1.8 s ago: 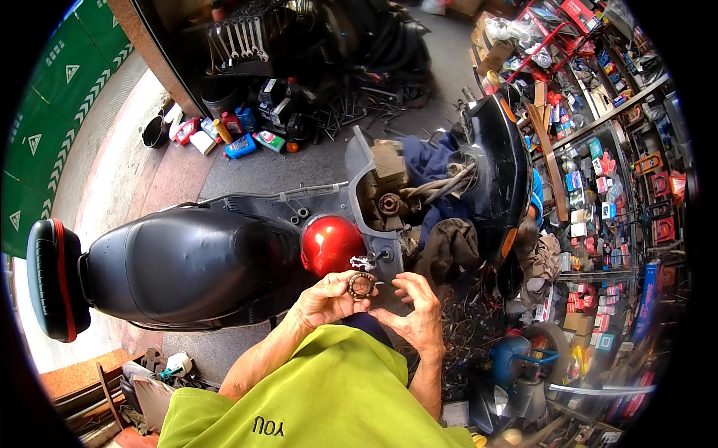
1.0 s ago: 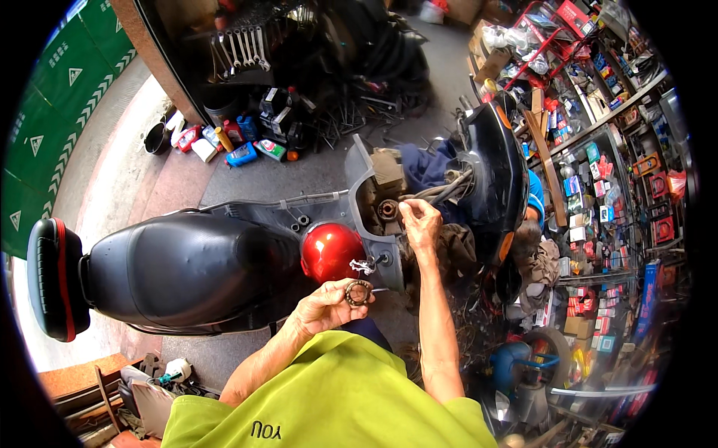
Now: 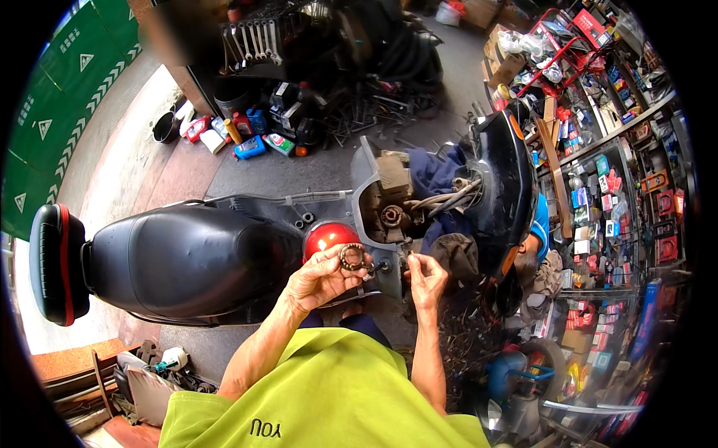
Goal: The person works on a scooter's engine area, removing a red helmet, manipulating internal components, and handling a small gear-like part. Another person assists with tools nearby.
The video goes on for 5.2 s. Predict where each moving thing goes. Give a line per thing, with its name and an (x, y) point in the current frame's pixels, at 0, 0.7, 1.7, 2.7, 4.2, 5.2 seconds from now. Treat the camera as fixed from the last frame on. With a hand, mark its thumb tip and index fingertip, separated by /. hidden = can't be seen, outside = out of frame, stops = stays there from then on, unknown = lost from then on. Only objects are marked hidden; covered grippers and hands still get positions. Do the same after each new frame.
metal ball bearing ring: (352, 258) (356, 240) (354, 263) (356, 256) (370, 272) (382, 286)
left hand: (331, 261)/(358, 246) (338, 244)/(360, 229) (335, 270)/(357, 248) (341, 264)/(359, 245) (345, 277)/(378, 252) (357, 289)/(393, 268)
right hand: (412, 256)/(411, 256) (405, 245)/(405, 244) (398, 210)/(400, 208) (403, 210)/(404, 209) (406, 271)/(405, 271) (377, 316)/(410, 265)

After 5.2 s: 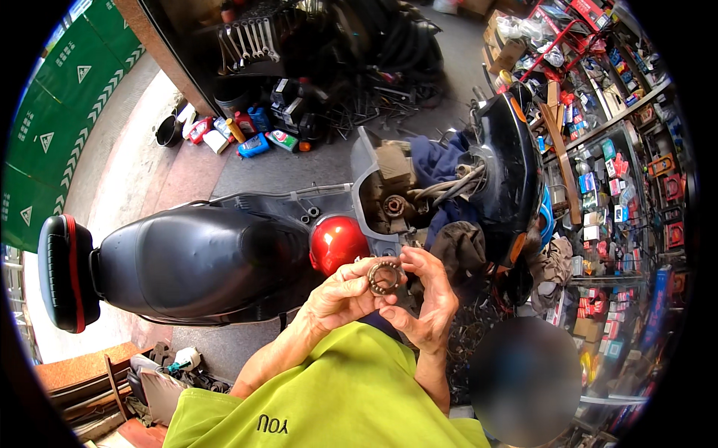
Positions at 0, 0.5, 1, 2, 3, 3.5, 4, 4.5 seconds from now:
metal ball bearing ring: (384, 278) (391, 290) (395, 293) (382, 274) (377, 249) (370, 248) (362, 247) (355, 256)
left hand: (358, 281)/(395, 259) (366, 292)/(399, 277) (372, 291)/(398, 288) (358, 276)/(389, 258) (355, 254)/(380, 231) (346, 252)/(374, 232) (340, 250)/(366, 232) (333, 262)/(358, 241)
right hand: (380, 309)/(413, 255) (379, 307)/(402, 266) (381, 306)/(402, 275) (381, 307)/(411, 268) (370, 276)/(372, 282) (374, 280)/(374, 285) (421, 272)/(412, 271) (404, 203)/(401, 195)

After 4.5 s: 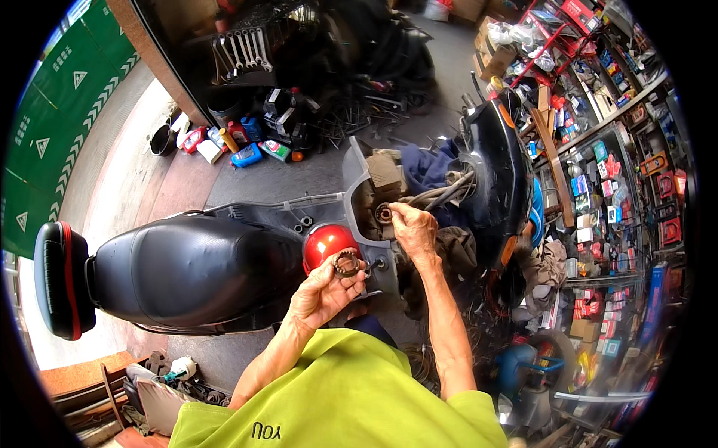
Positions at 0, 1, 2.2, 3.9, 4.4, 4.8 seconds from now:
metal ball bearing ring: (347, 264) (336, 263) (338, 263) (276, 239) (324, 195) (329, 208)
left hand: (325, 270)/(349, 249) (319, 268)/(341, 250) (322, 267)/(347, 250) (258, 265)/(276, 253) (219, 272)/(211, 260) (203, 275)/(202, 283)
right hand: (394, 211)/(392, 204) (394, 212)/(396, 213) (390, 221)/(403, 216) (291, 259)/(300, 238) (331, 207)/(339, 197) (339, 219)/(340, 210)

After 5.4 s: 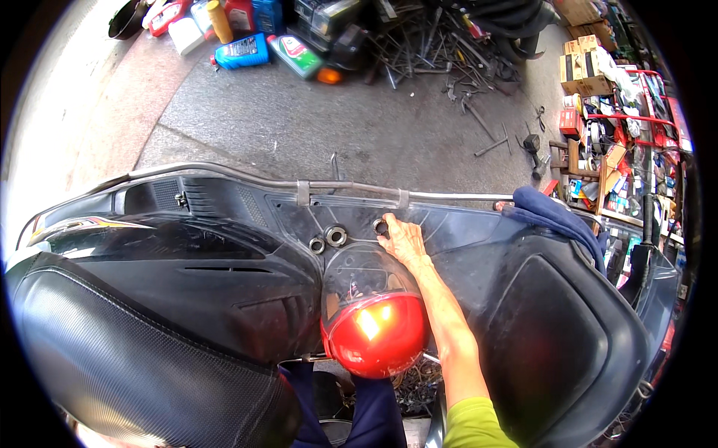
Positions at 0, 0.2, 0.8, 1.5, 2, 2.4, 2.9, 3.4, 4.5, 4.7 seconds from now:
left hand: outside/(158, 445) outside/(153, 442) outside/(158, 439) (177, 442)/(162, 426) (183, 402)/(166, 386) outside unknown
right hand: (380, 238)/(387, 221) (382, 237)/(390, 217) (397, 237)/(395, 227) (406, 228)/(408, 227) (364, 372)/(376, 356) (408, 413)/(412, 405) (517, 422)/(526, 410) (504, 410)/(523, 392) (532, 382)/(536, 363) (530, 381)/(534, 361)

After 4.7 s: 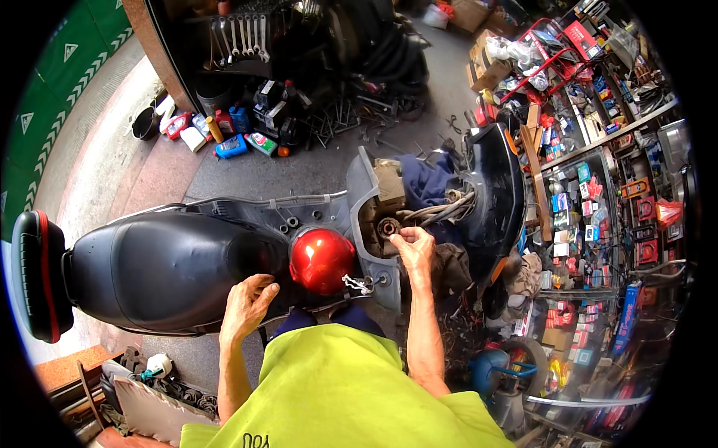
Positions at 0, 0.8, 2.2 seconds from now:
left hand: (277, 286)/(271, 280) (322, 282)/(314, 276) (325, 296)/(316, 288)
right hand: (392, 236)/(401, 232) (419, 263)/(424, 262) (426, 269)/(444, 261)

